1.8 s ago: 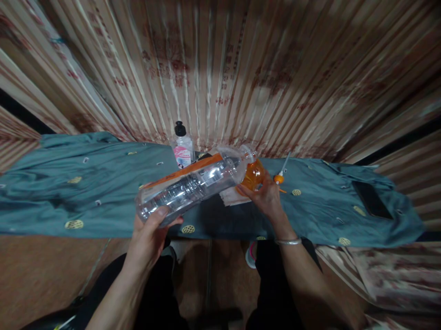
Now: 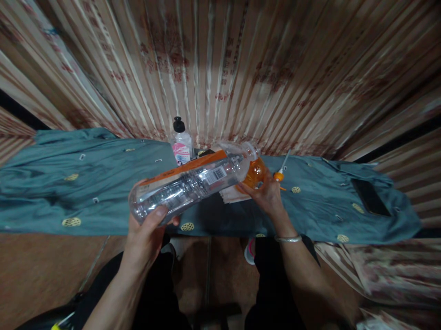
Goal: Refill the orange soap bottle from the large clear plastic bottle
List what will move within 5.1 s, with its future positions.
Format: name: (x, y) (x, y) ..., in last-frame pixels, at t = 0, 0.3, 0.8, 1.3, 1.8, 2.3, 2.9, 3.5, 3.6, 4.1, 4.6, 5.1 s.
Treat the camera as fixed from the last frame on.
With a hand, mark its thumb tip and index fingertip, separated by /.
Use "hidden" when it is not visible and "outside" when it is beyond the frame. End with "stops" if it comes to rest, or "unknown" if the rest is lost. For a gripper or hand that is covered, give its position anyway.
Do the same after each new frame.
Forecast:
left hand: (169, 204)/(155, 183) (169, 208)/(152, 181) (167, 212)/(148, 182) (167, 211)/(147, 183) (168, 212)/(147, 182) (167, 210)/(146, 182) (168, 210)/(148, 181) (168, 210)/(147, 181) (167, 211)/(147, 181) (169, 217)/(144, 180) stops

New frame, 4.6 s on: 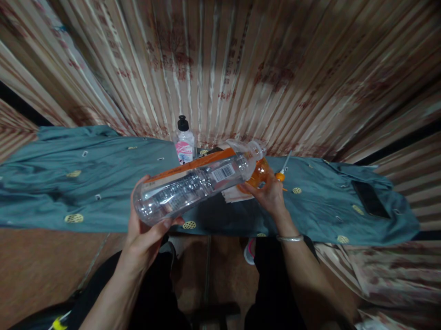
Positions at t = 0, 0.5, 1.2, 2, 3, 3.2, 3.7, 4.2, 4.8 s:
large clear plastic bottle with orange label: (196, 182) (196, 181) (196, 181) (197, 180) (197, 180) (197, 178) (200, 176) (202, 174) (197, 174)
left hand: (174, 215)/(151, 178) (174, 212)/(151, 178) (173, 213)/(150, 177) (171, 216)/(151, 178) (176, 209)/(156, 179) (176, 204)/(157, 177) (170, 189)/(169, 177) (175, 187)/(173, 178) (169, 185)/(170, 179)

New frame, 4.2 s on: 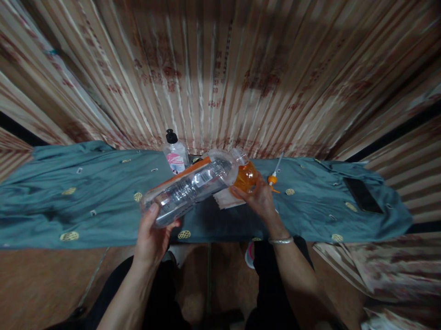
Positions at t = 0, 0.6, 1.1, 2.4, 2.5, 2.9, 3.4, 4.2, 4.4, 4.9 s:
large clear plastic bottle with orange label: (190, 186) (186, 186) (184, 188) (181, 189) (179, 190) (175, 191) (168, 191) (166, 184) stops
small orange soap bottle: (245, 177) (244, 176) (243, 176) (242, 176) (242, 175) (241, 175) (237, 173) stops
left hand: (162, 202)/(163, 192) (157, 201)/(160, 192) (156, 204)/(158, 195) (151, 208)/(156, 189) (148, 208)/(155, 190) (147, 208)/(152, 193) (140, 212)/(141, 196) (137, 199)/(135, 186) (138, 196)/(129, 177) (141, 196)/(131, 178)

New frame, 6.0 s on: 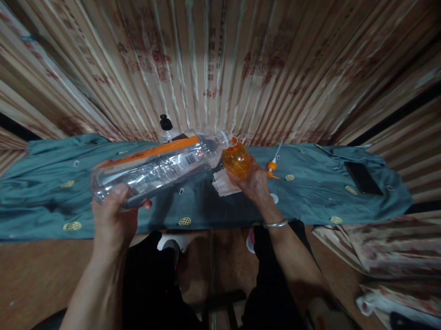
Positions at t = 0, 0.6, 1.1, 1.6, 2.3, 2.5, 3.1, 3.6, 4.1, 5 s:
large clear plastic bottle with orange label: (159, 170) (159, 169) (162, 169) (169, 168) (182, 166) (184, 166) (179, 169) (181, 169) (187, 165) (181, 165)
small orange soap bottle: (236, 159) (237, 159) (239, 160) (242, 162) (244, 161) (244, 161) (242, 162) (242, 162) (245, 161) (241, 161)
left hand: (134, 185)/(117, 160) (133, 185)/(120, 162) (135, 184)/(113, 158) (143, 185)/(118, 154) (157, 182)/(149, 168) (157, 179)/(149, 168) (151, 183)/(139, 168) (154, 181)/(146, 170) (161, 178)/(157, 171) (154, 177)/(154, 169)

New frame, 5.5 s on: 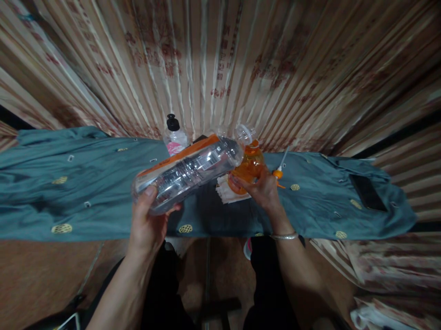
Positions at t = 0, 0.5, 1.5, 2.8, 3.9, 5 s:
large clear plastic bottle with orange label: (189, 171) (189, 171) (181, 175) (187, 175) stops
left hand: (158, 186)/(161, 172) (159, 185)/(157, 172) (159, 194)/(134, 172) (177, 212)/(134, 169) (178, 209)/(131, 166) (179, 208)/(131, 166)

